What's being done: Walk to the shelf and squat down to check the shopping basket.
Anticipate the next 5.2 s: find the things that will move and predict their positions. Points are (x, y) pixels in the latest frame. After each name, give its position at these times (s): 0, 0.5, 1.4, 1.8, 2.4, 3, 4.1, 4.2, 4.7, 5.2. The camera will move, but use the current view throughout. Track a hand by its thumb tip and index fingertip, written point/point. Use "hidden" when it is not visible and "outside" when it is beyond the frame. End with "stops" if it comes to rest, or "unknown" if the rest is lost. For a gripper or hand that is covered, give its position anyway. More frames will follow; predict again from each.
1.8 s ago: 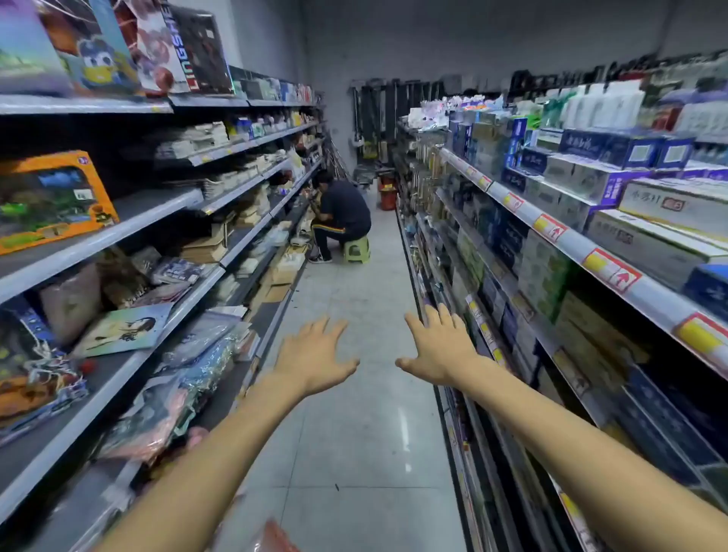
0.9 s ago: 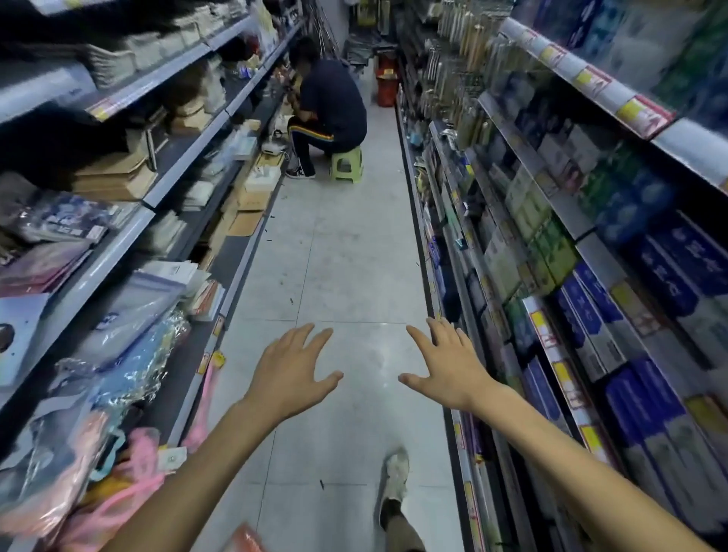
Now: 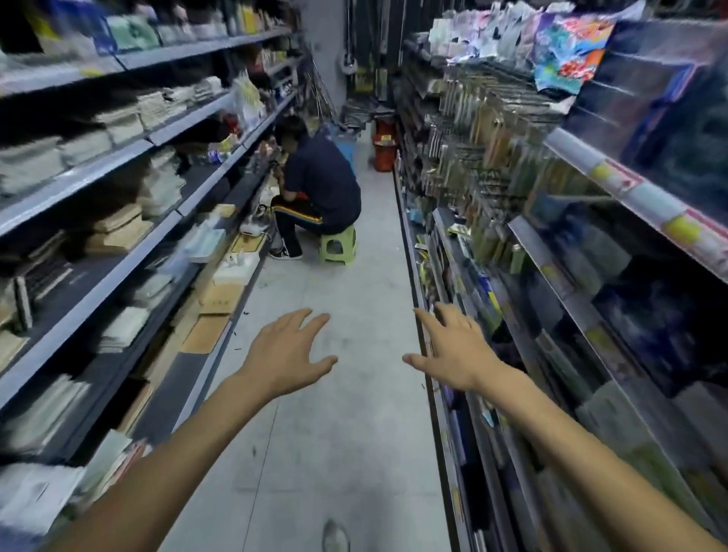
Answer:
left hand: (337, 354)/(327, 308) (341, 203)/(334, 180) (370, 144)/(365, 131) (366, 132)/(363, 124) (373, 116)/(371, 112) (371, 99)/(367, 100) (360, 83)/(356, 84) (359, 83)/(356, 83) (354, 81)/(354, 84) (365, 82)/(366, 85)
right hand: (404, 352)/(419, 304) (380, 209)/(391, 184) (390, 148)/(396, 135) (385, 136)/(391, 126) (388, 118)/(393, 112) (382, 105)/(385, 100) (369, 89)/(371, 86) (367, 88)/(370, 85) (363, 84)/(367, 85) (372, 84)/(379, 87)

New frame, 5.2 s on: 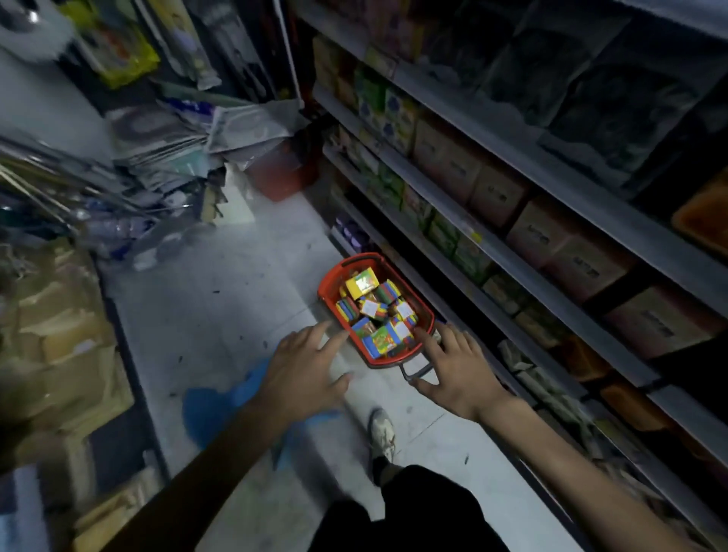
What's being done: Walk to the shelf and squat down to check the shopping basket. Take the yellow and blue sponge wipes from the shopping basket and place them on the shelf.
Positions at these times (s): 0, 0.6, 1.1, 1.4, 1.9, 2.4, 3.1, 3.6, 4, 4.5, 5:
blue sponge wipe pack: (383, 339) (383, 339) (383, 339) (383, 339) (383, 339) (383, 339) (383, 339) (383, 339) (383, 339) (383, 339) (378, 324)
left hand: (347, 382)/(339, 349) (367, 258)/(377, 233) (337, 230)/(360, 224) (326, 260)/(337, 258) (366, 292)/(374, 282) (361, 294)/(368, 286) (351, 281)/(358, 268) (368, 283)/(370, 262) (360, 289)/(365, 260) (357, 292)/(367, 267) (358, 294)/(367, 272)
right hand: (410, 375)/(419, 326) (408, 289)/(432, 264) (361, 258)/(391, 261) (348, 281)/(372, 281) (369, 309)/(381, 304) (370, 313)/(382, 308) (356, 316)/(371, 303) (370, 304)/(379, 293) (365, 305)/(377, 296) (375, 323)/(397, 312) (366, 325)/(387, 312)

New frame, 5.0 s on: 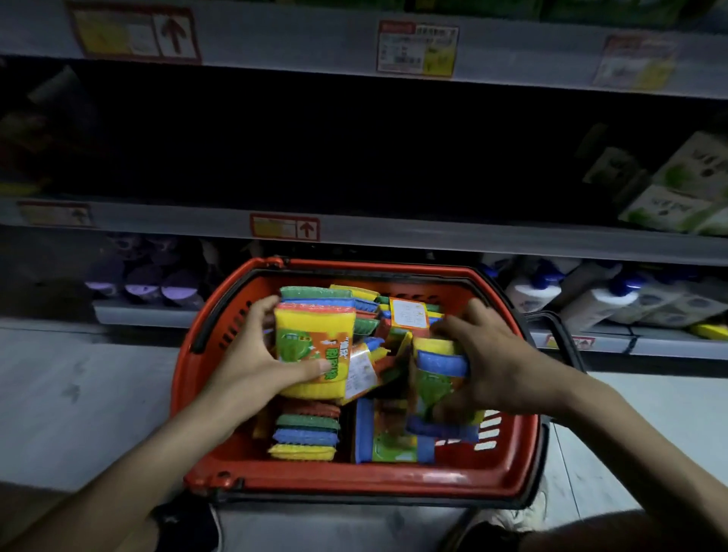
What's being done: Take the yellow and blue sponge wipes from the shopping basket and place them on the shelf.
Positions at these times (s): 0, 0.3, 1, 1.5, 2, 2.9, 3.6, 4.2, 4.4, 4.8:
yellow sponge wipe pack: (315, 345) (300, 306) (268, 298) (231, 301) (215, 290) (120, 249) (42, 246) (5, 196) (17, 169) (34, 141)
blue sponge wipe pack: (442, 387) (423, 295) (384, 301) (319, 323) (292, 328) (269, 289) (172, 265) (150, 302) (120, 307) (93, 276)
left hand: (338, 370)/(292, 298) (320, 354)/(280, 281) (286, 336)/(239, 254) (225, 289)/(201, 247) (203, 303)/(185, 270) (95, 268)/(94, 260) (19, 267)/(22, 269) outside outside (1, 171)/outside
right hand: (435, 419)/(429, 338) (429, 323)/(441, 252) (371, 309)/(402, 248) (304, 334)/(309, 278) (246, 336)/(272, 274) (231, 256)/(254, 221) (96, 217)/(137, 212) (14, 273)/(61, 196) (6, 277)/(20, 193) outside/(39, 161)

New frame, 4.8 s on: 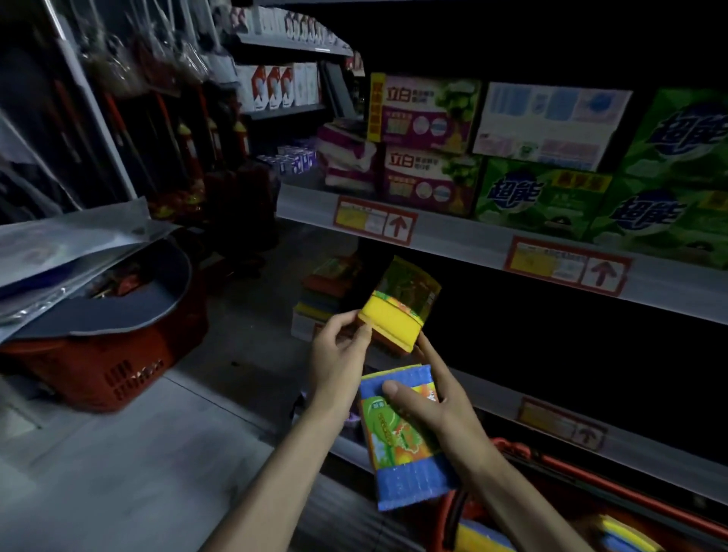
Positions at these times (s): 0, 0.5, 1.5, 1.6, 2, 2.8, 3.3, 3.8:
yellow sponge wipe pack: (399, 304) (379, 293) (378, 296) stops
blue sponge wipe pack: (405, 435) (371, 395) (376, 388) (376, 390) (382, 394) (471, 419) (437, 376) (461, 361)
left hand: (369, 321)/(368, 308) (353, 310)/(339, 296) (347, 317)/(337, 306) (347, 317)/(336, 306) (342, 318)/(337, 307) (462, 389)/(451, 369) (428, 344)/(411, 337) (476, 390)/(424, 316)
right hand: (381, 389)/(407, 324) (352, 360)/(373, 318) (357, 351)/(384, 321) (357, 352)/(383, 324) (363, 355)/(390, 326) (495, 334)/(472, 355) (471, 417)/(472, 388) (483, 404)/(488, 388)

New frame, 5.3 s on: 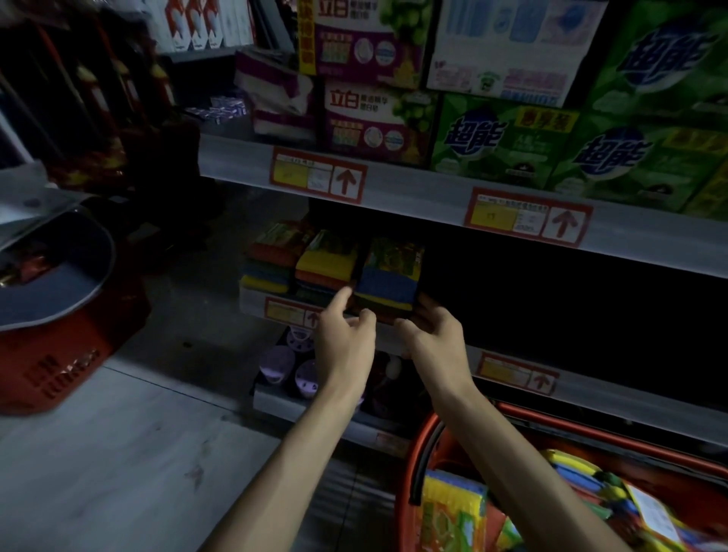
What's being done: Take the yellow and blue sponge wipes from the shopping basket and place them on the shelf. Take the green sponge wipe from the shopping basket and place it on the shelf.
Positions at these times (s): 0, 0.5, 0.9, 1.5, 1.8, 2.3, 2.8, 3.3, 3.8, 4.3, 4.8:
green sponge wipe pack: outside outside outside outside outside outside outside outside outside (586, 546) (668, 547)
left hand: (364, 307)/(346, 279) (365, 304)/(344, 278) (356, 306)/(342, 281) (351, 322)/(346, 299) (375, 355)/(370, 329) (505, 464)/(518, 411) outside/(559, 511) outside/(533, 529) outside outside outside/(558, 511)
right hand: (399, 313)/(418, 286) (395, 316)/(407, 294) (395, 321)/(412, 288) (382, 319)/(410, 289) (399, 347)/(422, 302) (580, 489)/(564, 397) outside outside outside/(602, 550) outside/(625, 527) outside/(701, 509)

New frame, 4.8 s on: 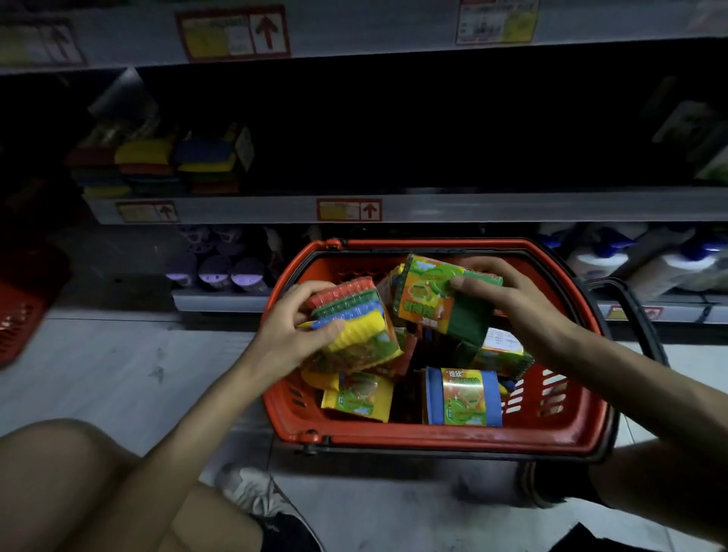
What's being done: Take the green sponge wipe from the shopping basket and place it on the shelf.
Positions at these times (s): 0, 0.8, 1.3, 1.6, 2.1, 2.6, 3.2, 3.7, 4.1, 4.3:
yellow sponge wipe pack: (351, 326) (358, 319) (358, 299) (344, 262) (342, 241) (338, 217) (282, 183) (259, 146) (249, 129) (253, 132)
green sponge wipe pack: (445, 298) (452, 313) (435, 324) (448, 309) (452, 313) (407, 318) (345, 297) (294, 261) (282, 239) (278, 234)
left hand: (345, 325)/(343, 292) (339, 270)/(361, 290) (368, 279)/(360, 258) (340, 246)/(317, 238) (331, 246)/(301, 240) (332, 239)/(317, 243) (274, 222)/(266, 219) (245, 181)/(237, 180) (237, 185)/(227, 159) (241, 195)/(232, 163)
right hand: (457, 285)/(457, 264) (444, 281)/(454, 258) (414, 293)/(435, 267) (421, 281)/(432, 269) (420, 265)/(419, 257) (371, 274)/(373, 223) (305, 249)/(319, 194) (266, 220)/(285, 171) (256, 193)/(286, 158) (262, 190)/(277, 168)

